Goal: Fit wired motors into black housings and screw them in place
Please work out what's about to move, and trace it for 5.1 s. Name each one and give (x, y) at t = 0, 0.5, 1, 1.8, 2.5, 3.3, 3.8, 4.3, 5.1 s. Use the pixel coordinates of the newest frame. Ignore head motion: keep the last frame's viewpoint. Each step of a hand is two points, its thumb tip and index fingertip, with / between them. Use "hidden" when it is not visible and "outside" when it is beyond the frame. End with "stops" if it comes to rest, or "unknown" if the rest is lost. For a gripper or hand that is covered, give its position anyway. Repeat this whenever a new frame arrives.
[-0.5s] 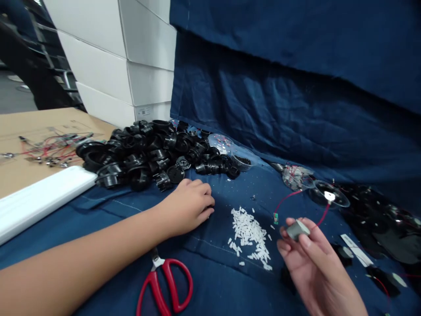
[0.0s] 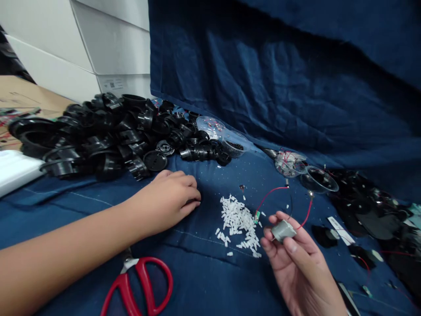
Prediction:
small silver motor with red and black wires: (284, 231) (285, 242) (265, 248) (226, 276) (221, 283) (219, 289) (221, 287) (220, 288) (232, 296)
left hand: (197, 202)/(198, 205) (199, 204)/(198, 208) (211, 261)/(208, 269) (207, 284)/(204, 281) (202, 286)/(203, 286) (203, 293)/(201, 289) (204, 292)/(200, 287) (205, 290)/(202, 286) (226, 290)/(240, 224)
right hand: (285, 239)/(279, 215) (289, 245)/(281, 226) (267, 251)/(260, 238) (217, 298)/(226, 269) (212, 311)/(223, 281) (207, 306)/(213, 282) (206, 298)/(214, 283) (206, 301)/(215, 283) (224, 308)/(225, 297)

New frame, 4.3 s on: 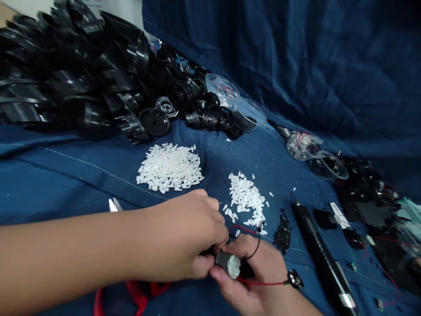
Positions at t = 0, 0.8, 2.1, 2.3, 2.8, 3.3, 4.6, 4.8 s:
small silver motor with red and black wires: (228, 264) (242, 275) hidden hidden hidden hidden hidden hidden
left hand: (209, 262)/(208, 260) (238, 271)/(253, 204) (233, 278)/(247, 206) (236, 281)/(248, 205) (229, 277)/(249, 227) (249, 290)/(251, 240) outside/(260, 281) outside/(259, 280)
right hand: (212, 275)/(222, 260) (231, 281)/(233, 274) (214, 275)/(220, 269) (209, 278)/(219, 263) (208, 274)/(217, 268) (212, 261)/(212, 261) (203, 295)/(202, 275) (201, 298)/(200, 271)

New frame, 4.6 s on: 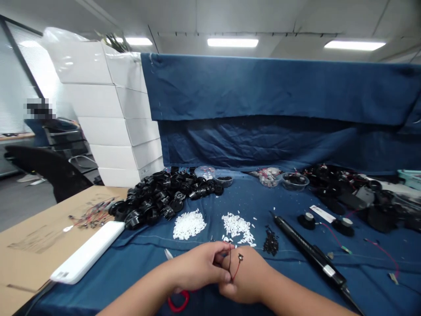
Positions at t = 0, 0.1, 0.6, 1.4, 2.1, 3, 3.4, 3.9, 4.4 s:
small silver motor with red and black wires: hidden hidden hidden (233, 265) (241, 209) (230, 219) (231, 220) (230, 216) hidden
round black plastic housing: hidden hidden hidden hidden (190, 200) (219, 225) (219, 228) (220, 227) (231, 237)
small white plastic shaft piece: hidden hidden hidden hidden hidden hidden hidden (222, 219) (228, 229)
left hand: (230, 285)/(242, 259) (230, 288)/(243, 260) (233, 274)/(241, 265) (222, 260)/(227, 255) (208, 198)/(201, 196) (222, 204)/(227, 213) (220, 208)/(226, 215) (240, 233)/(227, 208) (247, 243)/(233, 214)
right hand: (222, 286)/(221, 281) (222, 290)/(221, 280) (230, 294)/(232, 295) (223, 271)/(229, 275) (240, 203)/(243, 211) (229, 226)/(231, 217) (228, 229)/(231, 218) (233, 215)/(234, 222) (230, 235)/(224, 225)

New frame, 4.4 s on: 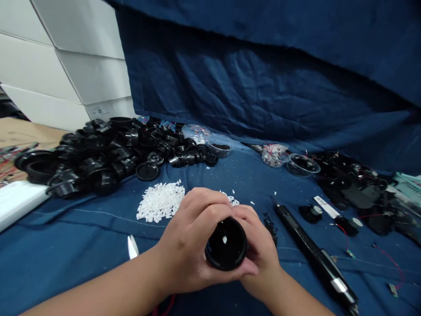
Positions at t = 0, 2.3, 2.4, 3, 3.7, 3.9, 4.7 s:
round black plastic housing: (226, 243) hidden (249, 250) stops
black electric screwdriver: (315, 255) (315, 255) (315, 255) (339, 268) (360, 283) (359, 281) (356, 276)
left hand: (257, 269)/(240, 217) (285, 263)/(303, 250) (305, 243)/(324, 238) (323, 253)/(320, 242) (261, 229)/(262, 229) (262, 230)/(264, 231) (259, 229)/(260, 231)

